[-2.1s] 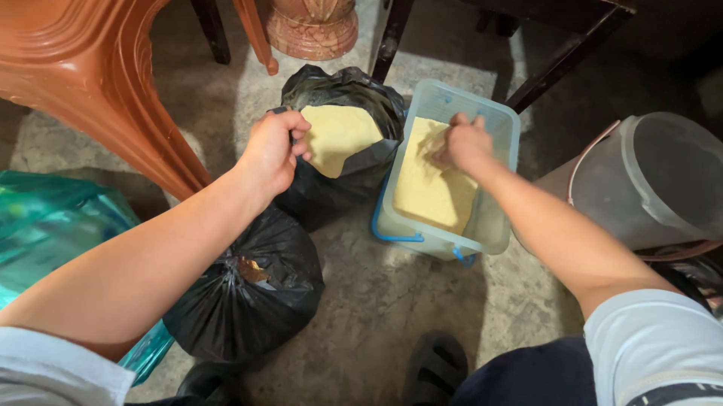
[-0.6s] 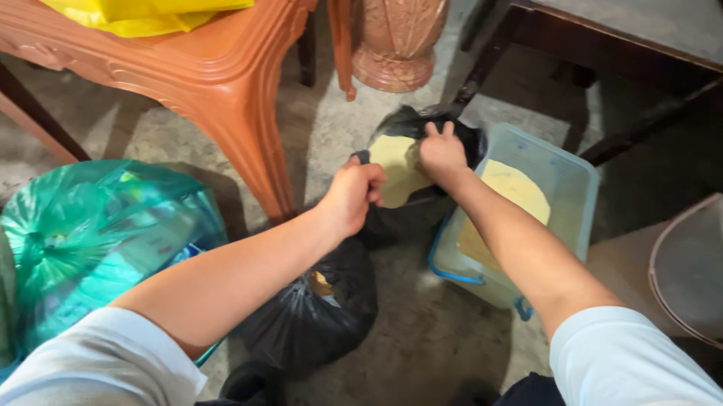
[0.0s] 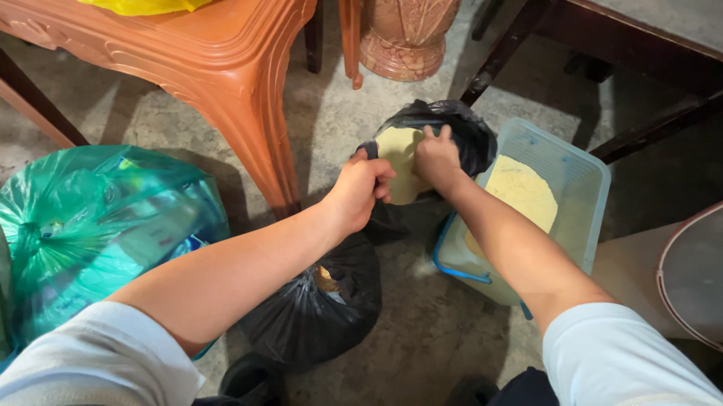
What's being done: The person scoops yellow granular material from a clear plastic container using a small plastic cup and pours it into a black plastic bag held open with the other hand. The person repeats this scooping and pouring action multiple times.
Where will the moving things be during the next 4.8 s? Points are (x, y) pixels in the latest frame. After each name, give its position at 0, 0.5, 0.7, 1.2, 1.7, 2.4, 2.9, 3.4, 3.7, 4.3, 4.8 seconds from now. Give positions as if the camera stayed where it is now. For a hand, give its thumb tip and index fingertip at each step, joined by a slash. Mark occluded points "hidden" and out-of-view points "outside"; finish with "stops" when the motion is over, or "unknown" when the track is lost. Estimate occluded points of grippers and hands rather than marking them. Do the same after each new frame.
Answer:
small clear plastic cup: (416, 156) (395, 184) (397, 186) (406, 163) (466, 142) (551, 199) (542, 212) (573, 156) (516, 111) (425, 143) (415, 181)
right hand: (416, 166)/(425, 150) (378, 179)/(384, 180) (376, 177)/(375, 184) (421, 151)/(419, 154) (499, 123)/(496, 128) (558, 195)/(577, 185) (545, 210)/(562, 191) (578, 145)/(601, 144) (558, 99)/(549, 101) (431, 167)/(432, 160) (412, 198)/(424, 183)

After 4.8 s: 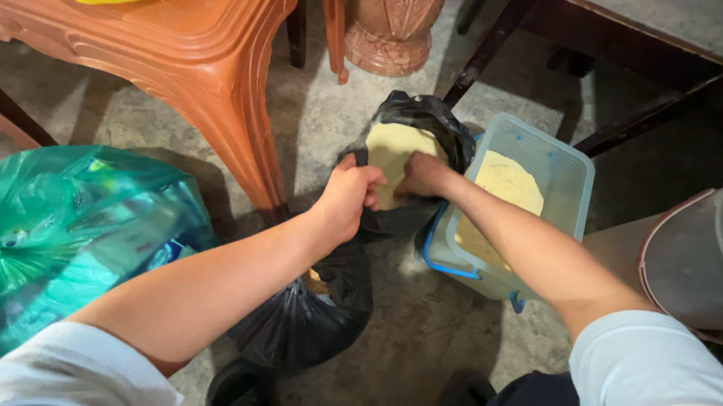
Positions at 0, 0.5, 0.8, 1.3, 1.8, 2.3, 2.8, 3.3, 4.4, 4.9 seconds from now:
small clear plastic cup: (404, 180) (392, 190) (387, 191) (389, 178) (405, 157) (522, 141) (496, 186) (505, 188) (401, 151) (404, 159)
left hand: (380, 177)/(374, 165) (379, 177)/(374, 167) (379, 174)/(372, 164) (377, 171)/(371, 159) (380, 165)/(370, 155) (387, 168)/(376, 155) (394, 166)/(386, 154) (394, 165)/(383, 153) (378, 163)/(368, 151) (378, 166)/(376, 152)
right hand: (401, 197)/(414, 182) (386, 197)/(398, 186) (368, 193)/(372, 190) (399, 164)/(397, 165) (429, 137)/(432, 140) (551, 124)/(547, 126) (490, 196)/(504, 184) (496, 194)/(508, 180) (397, 171)/(408, 149) (393, 171)/(402, 152)

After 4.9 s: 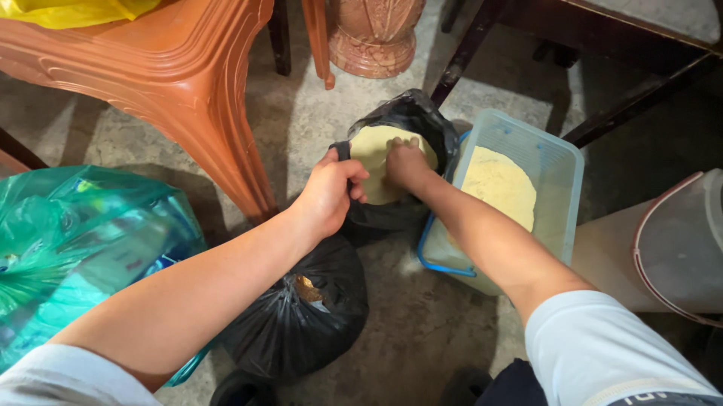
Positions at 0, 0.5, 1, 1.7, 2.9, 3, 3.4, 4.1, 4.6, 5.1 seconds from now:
small clear plastic cup: (393, 161) (392, 162) (376, 187) (375, 167) (526, 189) (530, 196) (506, 195) (527, 148) (393, 156) (406, 142)
right hand: (383, 174)/(391, 154) (389, 174)/(395, 165) (355, 187)/(359, 184) (391, 157)/(389, 161) (542, 177)/(536, 176) (528, 189)/(536, 189) (499, 214)/(512, 193) (532, 132)/(542, 138) (394, 151)/(413, 148) (398, 165)/(402, 156)

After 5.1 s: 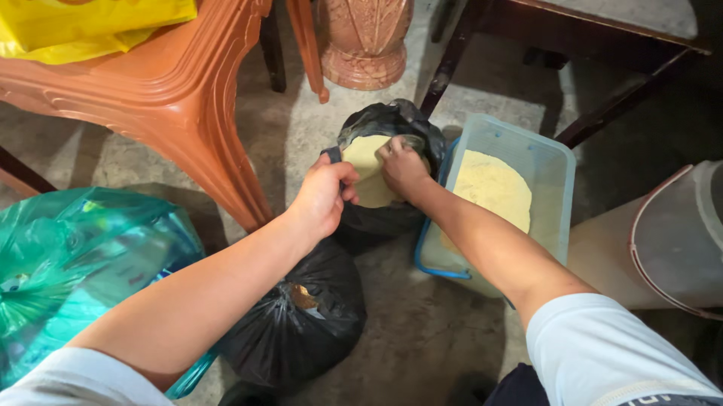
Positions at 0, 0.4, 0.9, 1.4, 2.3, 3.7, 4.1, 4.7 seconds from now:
small clear plastic cup: (398, 152) (380, 165) (374, 170) (372, 193) (367, 171) (492, 170) (497, 158) (486, 106)
left hand: (354, 173)/(347, 162) (353, 175)/(348, 161) (355, 176)/(347, 163) (356, 174)/(346, 164) (350, 171)/(338, 156) (350, 173)/(338, 162) (351, 175)/(339, 163) (347, 173)/(335, 153)
right hand: (392, 174)/(394, 166) (377, 185)/(389, 168) (363, 179)/(377, 164) (346, 189)/(352, 178) (387, 159)/(378, 162) (491, 182)/(502, 174) (492, 177)/(501, 164) (524, 82)/(526, 106)

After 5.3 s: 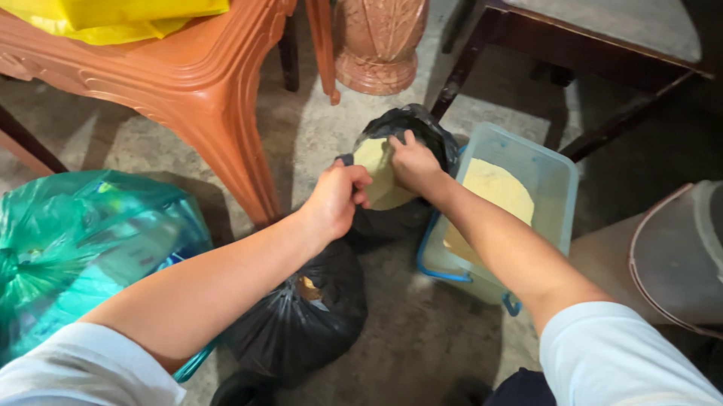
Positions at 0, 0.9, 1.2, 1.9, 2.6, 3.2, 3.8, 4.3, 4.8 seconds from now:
small clear plastic cup: (391, 155) (404, 162) (387, 196) (371, 192) (405, 160) (531, 158) (554, 169) (555, 165) (508, 211)
left hand: (367, 178)/(357, 171) (364, 177)/(354, 169) (366, 178)/(356, 169) (363, 173)/(352, 165) (367, 170)/(358, 161) (368, 169)/(360, 157) stops
right hand: (398, 168)/(395, 152) (402, 198)/(407, 185) (383, 210)/(393, 198) (376, 184)/(378, 187) (438, 146)/(428, 151) (564, 147)/(555, 150) (554, 173)/(570, 163) (552, 167)/(562, 162) (501, 208)/(519, 201)

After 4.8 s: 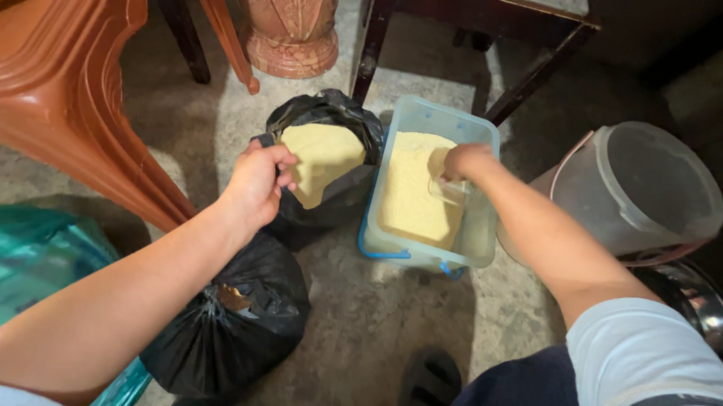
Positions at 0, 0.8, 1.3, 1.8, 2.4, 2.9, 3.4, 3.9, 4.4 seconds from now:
small clear plastic cup: (448, 183) (441, 135) (464, 136) (414, 172) (445, 157) (441, 160) (443, 180) (454, 154) (438, 144)
right hand: (442, 180)/(458, 171) (443, 128)/(448, 125) (463, 142)/(466, 137) (426, 183)/(423, 177) (451, 158)/(446, 149) (452, 167)/(445, 156) (455, 189)/(452, 191) (461, 163)/(462, 156) (450, 142)/(451, 139)

